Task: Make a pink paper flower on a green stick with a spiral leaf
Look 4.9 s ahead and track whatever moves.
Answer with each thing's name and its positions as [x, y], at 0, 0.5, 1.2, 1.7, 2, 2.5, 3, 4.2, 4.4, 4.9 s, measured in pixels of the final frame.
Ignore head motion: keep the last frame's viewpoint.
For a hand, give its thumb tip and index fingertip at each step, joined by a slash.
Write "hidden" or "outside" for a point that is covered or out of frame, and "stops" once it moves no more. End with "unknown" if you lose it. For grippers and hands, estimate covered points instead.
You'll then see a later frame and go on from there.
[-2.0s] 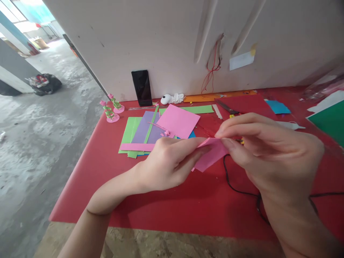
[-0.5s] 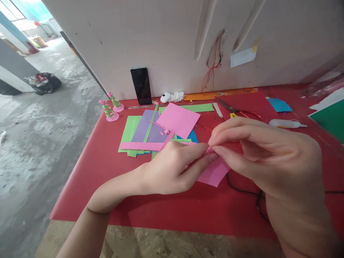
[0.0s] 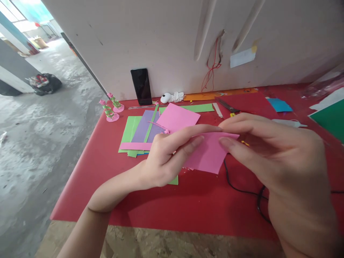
folded pink paper sheet: [209, 151] [215, 154] [211, 155] [208, 149] [209, 148] [218, 158] [213, 160] [215, 153] [211, 151] [202, 154]
left hand: [201, 139]/[220, 137] [202, 152]/[219, 155] [198, 150]/[205, 160] [198, 147]/[194, 162] [203, 148]/[196, 161] [206, 159]/[209, 161] [201, 154]/[196, 166] [207, 153]/[195, 166] [211, 153]/[193, 165] [203, 151]/[190, 165]
right hand: [217, 135]/[218, 139] [217, 142]/[222, 146] [217, 148]/[219, 156] [220, 132]/[223, 139] [224, 129]/[222, 135] [232, 147]/[230, 154] [257, 106]/[257, 111] [225, 131]/[223, 127] [206, 146]/[208, 156] [208, 141]/[210, 153]

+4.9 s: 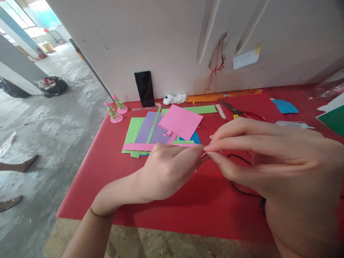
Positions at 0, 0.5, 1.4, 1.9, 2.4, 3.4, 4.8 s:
folded pink paper sheet: [204, 156] [211, 148] [208, 153] [206, 157] [209, 154] [204, 123] [197, 144]
left hand: [206, 153]/[192, 166] [205, 155]/[187, 171] [209, 152]/[192, 168] [207, 154]/[184, 171] [208, 151]/[188, 169] [208, 140]/[197, 127] [209, 153]/[209, 156]
right hand: [211, 143]/[212, 155] [239, 122]/[241, 117] [216, 136]/[220, 145] [208, 144]/[211, 149] [212, 138]/[215, 147] [205, 140]/[204, 125] [213, 134]/[207, 144]

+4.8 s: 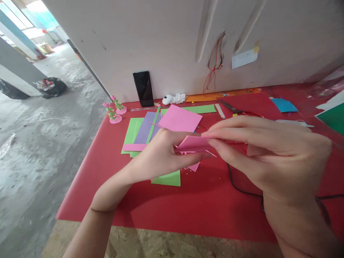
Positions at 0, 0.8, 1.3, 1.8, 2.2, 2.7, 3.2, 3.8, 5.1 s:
folded pink paper sheet: [196, 144] [203, 146] [210, 150] [203, 156] [205, 153] [203, 157] [203, 145] [199, 154] [205, 137]
left hand: [207, 153]/[208, 156] [200, 144]/[203, 157] [190, 151]/[206, 154] [198, 154]/[206, 153] [202, 152]/[204, 156] [198, 153]/[193, 167] [187, 148]/[189, 161] [199, 151]/[188, 170] [206, 146]/[201, 128]
right hand: [211, 133]/[205, 143] [206, 136]/[208, 141] [250, 110]/[245, 112] [214, 136]/[210, 149] [211, 139]/[212, 148] [207, 143]/[208, 152] [241, 111]/[241, 108] [205, 146]/[205, 157] [213, 130]/[207, 131]

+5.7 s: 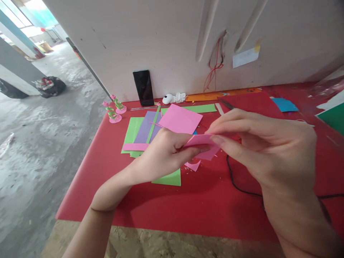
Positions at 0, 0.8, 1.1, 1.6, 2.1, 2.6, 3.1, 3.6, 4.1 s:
folded pink paper sheet: [205, 145] [202, 140] [203, 148] [203, 153] [212, 145] [208, 157] [193, 133] [191, 133] [210, 125]
left hand: [204, 147]/[210, 156] [202, 143]/[211, 151] [198, 147]/[205, 161] [204, 150]/[211, 154] [196, 145]/[207, 151] [205, 151]/[209, 164] [194, 126]/[188, 148] [180, 108]/[202, 128] [199, 130]/[201, 149]
right hand: [210, 137]/[209, 140] [210, 134]/[215, 132] [208, 136]/[210, 144] [206, 140]/[210, 149] [227, 126]/[225, 120] [214, 142]/[221, 151] [231, 109]/[229, 113] [195, 143]/[190, 123] [247, 108]/[237, 104]

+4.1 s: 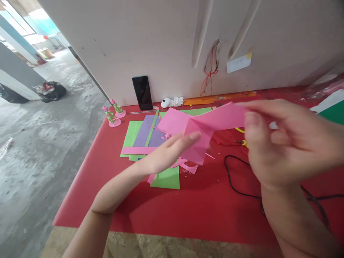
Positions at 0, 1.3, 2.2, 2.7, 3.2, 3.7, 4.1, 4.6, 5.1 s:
folded pink paper sheet: [204, 129] [199, 155] [206, 157] [201, 151] [201, 155] [205, 149] [208, 149] [204, 159] [188, 130]
left hand: [195, 134]/[198, 151] [195, 143]/[195, 147] [206, 152]/[181, 161] [199, 148]/[179, 165] [196, 151]/[201, 154] [186, 144]/[195, 148] [196, 145]/[203, 148] [199, 155]/[204, 157] [172, 134]/[189, 138]
right hand: [237, 113]/[228, 109] [198, 145]/[205, 163] [210, 135]/[217, 154] [203, 135]/[203, 141] [207, 144]/[208, 152] [225, 124]/[224, 127] [225, 132]/[219, 136] [209, 146]/[218, 154] [227, 130]/[225, 136]

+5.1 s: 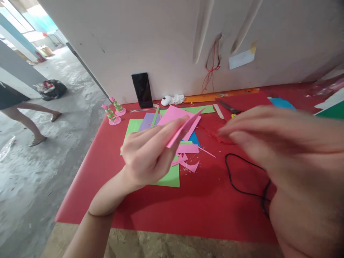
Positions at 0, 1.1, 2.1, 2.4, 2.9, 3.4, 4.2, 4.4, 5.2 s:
folded pink paper sheet: [187, 128] [199, 146] [183, 134] [207, 143] [203, 140] [205, 141] [198, 139] [198, 139] [194, 117]
left hand: [170, 132]/[188, 136] [200, 151]/[204, 160] [167, 128]/[175, 142] [205, 147]/[201, 160] [194, 141]/[197, 148] [199, 139]/[198, 152] [196, 131]/[179, 155] [210, 143]/[191, 152] [192, 118]/[177, 136]
right hand: [228, 128]/[226, 134] [214, 136]/[206, 143] [227, 109]/[219, 109] [211, 132]/[212, 137] [215, 129]/[213, 131] [215, 125]/[211, 124] [220, 122]/[212, 121] [213, 126]/[210, 128] [214, 110]/[207, 96]

